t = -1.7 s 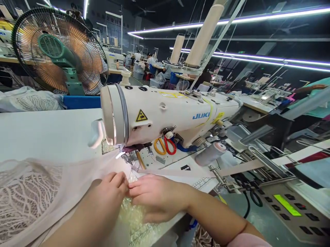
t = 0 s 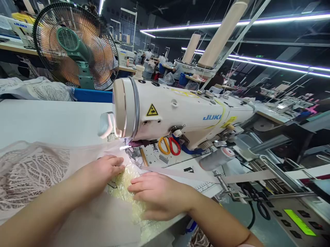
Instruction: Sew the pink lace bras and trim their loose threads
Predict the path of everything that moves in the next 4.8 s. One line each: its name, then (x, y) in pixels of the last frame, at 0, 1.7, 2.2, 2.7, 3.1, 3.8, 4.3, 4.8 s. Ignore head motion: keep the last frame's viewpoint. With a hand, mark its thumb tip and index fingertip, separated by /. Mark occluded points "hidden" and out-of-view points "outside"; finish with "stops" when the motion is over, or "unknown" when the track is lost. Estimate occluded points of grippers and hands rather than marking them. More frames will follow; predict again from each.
pink lace bra: (59, 180) (38, 224) outside (62, 213) (68, 197) (59, 197) (52, 185) (61, 179)
right hand: (142, 221)/(135, 202) (114, 245)/(115, 229) (149, 210)/(148, 207) (116, 190)/(117, 187) (106, 197)/(106, 189) (108, 199)/(104, 189) (128, 202)/(124, 192) (128, 200)/(128, 193)

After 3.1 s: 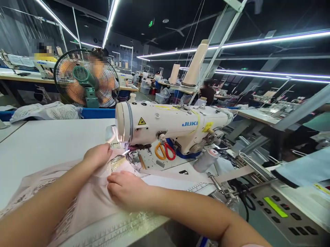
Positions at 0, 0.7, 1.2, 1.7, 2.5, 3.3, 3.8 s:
pink lace bra: (80, 198) (74, 194) (70, 185) (76, 180) (76, 178) (80, 175) (77, 170)
left hand: (111, 149)/(108, 153) (120, 165)/(125, 163) (120, 179)/(124, 167) (126, 173)/(124, 166) (126, 175)/(127, 166) (124, 183)/(132, 178) (117, 176)/(128, 172)
right hand: (111, 197)/(111, 191) (113, 199)/(109, 190) (130, 199)/(126, 192) (130, 198)/(129, 194) (132, 198)/(132, 194) (135, 189)/(140, 183) (135, 190)/(136, 181)

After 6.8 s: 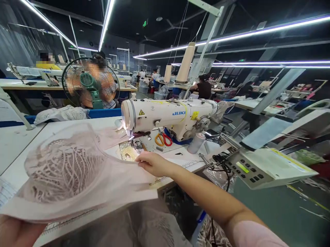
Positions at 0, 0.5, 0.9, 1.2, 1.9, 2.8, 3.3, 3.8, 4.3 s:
pink lace bra: (80, 175) (95, 169) (99, 161) (98, 161) (94, 165) (94, 158) stops
right hand: (140, 164)/(137, 165) (134, 156)/(133, 157) (145, 171)/(149, 170) (144, 173)/(145, 170) unknown

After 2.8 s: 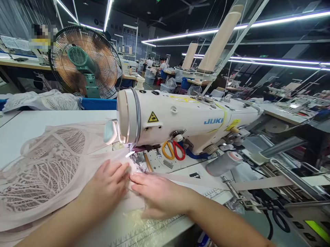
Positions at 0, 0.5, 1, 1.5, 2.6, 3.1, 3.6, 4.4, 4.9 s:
pink lace bra: (64, 182) (64, 180) (64, 178) (65, 178) (62, 183) (59, 214) outside (63, 193) (57, 197)
left hand: (126, 184)/(128, 179) (125, 185)/(131, 184) (120, 181)/(127, 179) (108, 182)/(126, 175) (93, 178)/(105, 167) outside (22, 174)/(34, 176) (116, 172)/(120, 169) (119, 176)/(123, 167)
right hand: (142, 220)/(131, 190) (143, 229)/(139, 208) (143, 227)/(139, 208) (144, 228)/(138, 207) (139, 225)/(138, 203) (138, 202)/(140, 208) (140, 179)/(141, 183) (115, 198)/(117, 182) (133, 205)/(134, 200)

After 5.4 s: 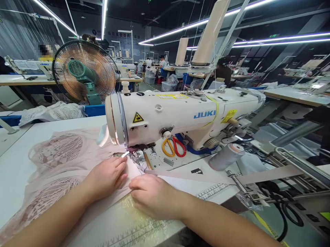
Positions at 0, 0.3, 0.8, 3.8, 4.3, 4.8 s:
pink lace bra: (67, 192) (68, 191) (67, 187) (76, 156) stops
pink lace bra: hidden hidden hidden outside outside (59, 212)
right hand: (135, 203)/(136, 199) (136, 206)/(138, 201) (136, 202)/(137, 195) outside outside (127, 174)/(124, 173)

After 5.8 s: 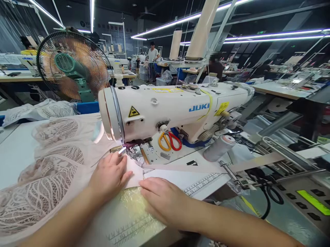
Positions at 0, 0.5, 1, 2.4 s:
pink lace bra: (59, 192) (58, 190) (64, 186) (66, 183)
left hand: (129, 170)/(125, 158) (127, 169)/(124, 160) (119, 188)/(130, 177) (112, 177)/(124, 171)
right hand: (147, 207)/(141, 194) (140, 206)/(137, 192) (134, 204)/(132, 189) (135, 204)/(132, 188)

